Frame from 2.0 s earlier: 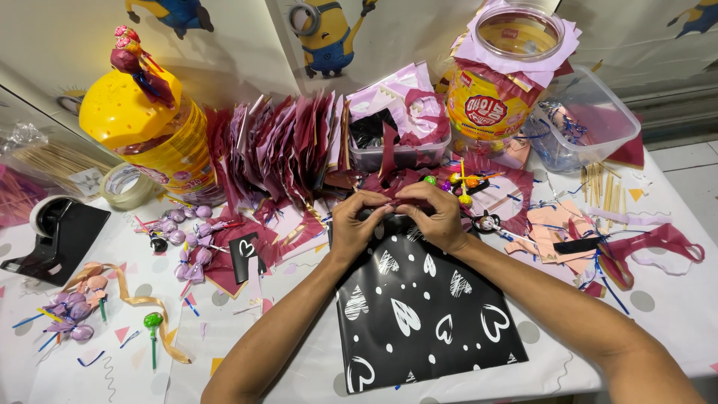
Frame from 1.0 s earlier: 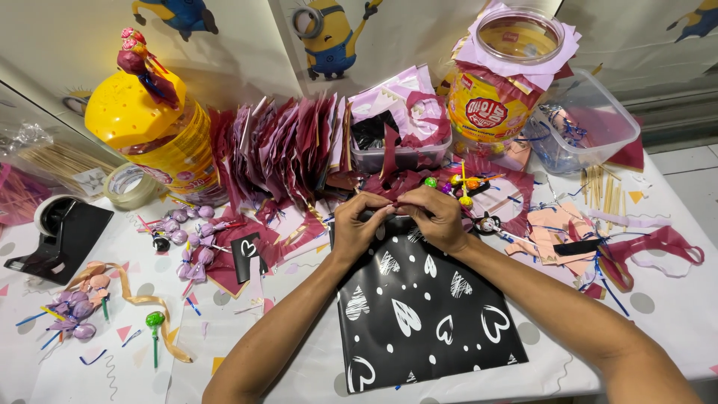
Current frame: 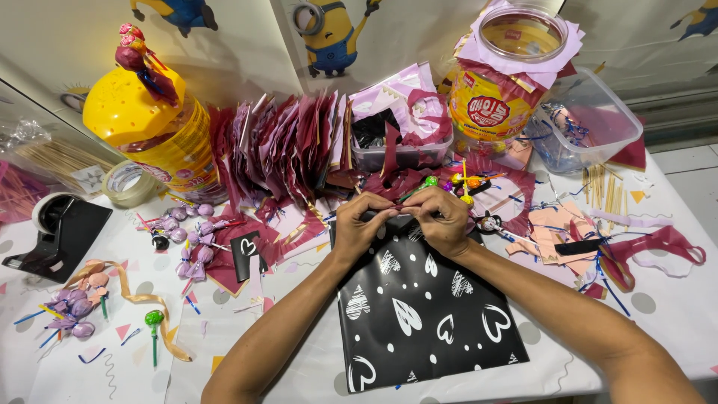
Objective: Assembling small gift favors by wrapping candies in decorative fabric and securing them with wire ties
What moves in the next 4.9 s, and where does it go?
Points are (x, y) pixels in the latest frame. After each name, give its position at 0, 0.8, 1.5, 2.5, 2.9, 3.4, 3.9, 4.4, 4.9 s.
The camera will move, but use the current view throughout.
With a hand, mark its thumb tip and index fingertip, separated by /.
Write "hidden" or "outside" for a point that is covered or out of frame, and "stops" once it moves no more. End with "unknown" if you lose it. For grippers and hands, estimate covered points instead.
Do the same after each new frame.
folded maroon fabric piece: (398, 209) (397, 211) (395, 207) (394, 208) (400, 194) (401, 194) (372, 190) (360, 189) (381, 202)
left hand: (397, 209)/(393, 206) (398, 215)/(390, 208) (391, 211)/(386, 201) (392, 211)/(383, 208) (389, 198)/(391, 192) (399, 207)/(393, 201) (369, 190)/(372, 182) (361, 186)/(364, 182) (388, 204)/(384, 198)
right hand: (401, 203)/(420, 218) (399, 208)/(419, 224) (401, 201)/(403, 203) (398, 206)/(400, 207) (403, 198)/(404, 183) (402, 198)/(407, 175) (410, 194)/(404, 190) (422, 215)/(421, 207) (491, 116)/(486, 116)

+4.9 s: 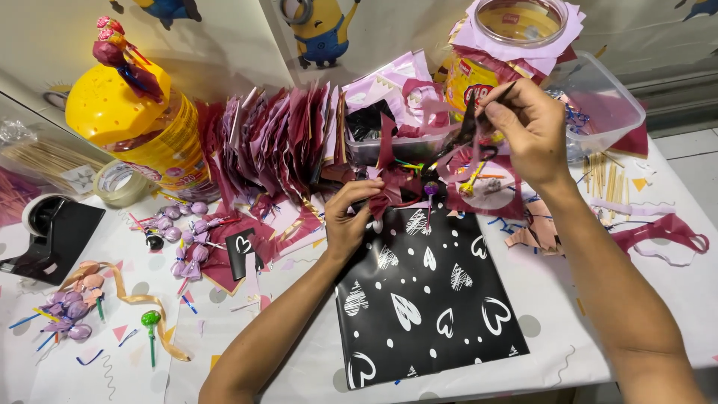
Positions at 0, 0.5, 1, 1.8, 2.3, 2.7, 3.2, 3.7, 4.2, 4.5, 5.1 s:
folded maroon fabric piece: (377, 196) (378, 199) (366, 188) (260, 153) (338, 196) (354, 200) (361, 179) (375, 178) (373, 176) (371, 174) (381, 184)
large black scissors: (458, 137) (452, 153) (430, 165) (350, 131) (393, 144) (397, 149) (410, 154) (423, 156) (424, 183) (417, 190) (416, 192)
left hand: (384, 198)/(380, 192) (380, 197)/(378, 195) (380, 196)/(383, 186) (298, 142)/(306, 148) (356, 181)/(370, 179) (372, 187)/(382, 193) (361, 194)/(357, 173) (373, 191)/(372, 176) (366, 184)/(369, 185) (366, 178)/(369, 179) (378, 179)/(382, 180)
right hand: (488, 105)/(484, 105) (471, 120)/(468, 123) (466, 113)/(464, 121) (455, 154)/(451, 122) (401, 200)/(390, 159) (398, 193)/(391, 164) (412, 178)/(410, 142) (443, 178)/(416, 161) (429, 214)/(415, 158) (438, 226)/(414, 186) (428, 221)/(409, 185)

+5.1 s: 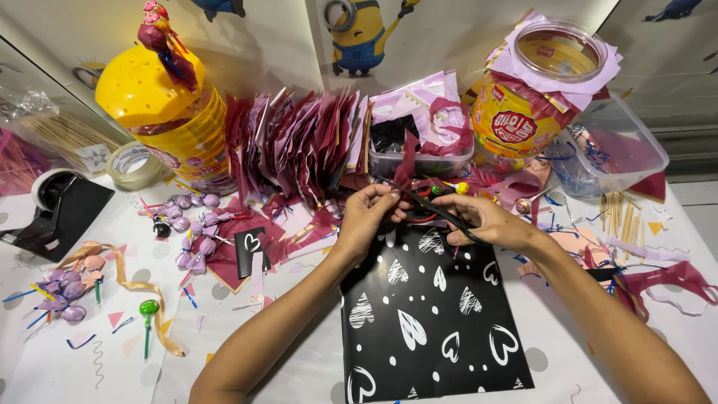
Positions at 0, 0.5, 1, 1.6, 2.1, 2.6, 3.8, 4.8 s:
right hand: (447, 241)/(429, 203) (434, 249)/(421, 206) (433, 248)/(422, 204) (432, 248)/(422, 200) (433, 243)/(422, 195) (430, 248)/(417, 198) stops

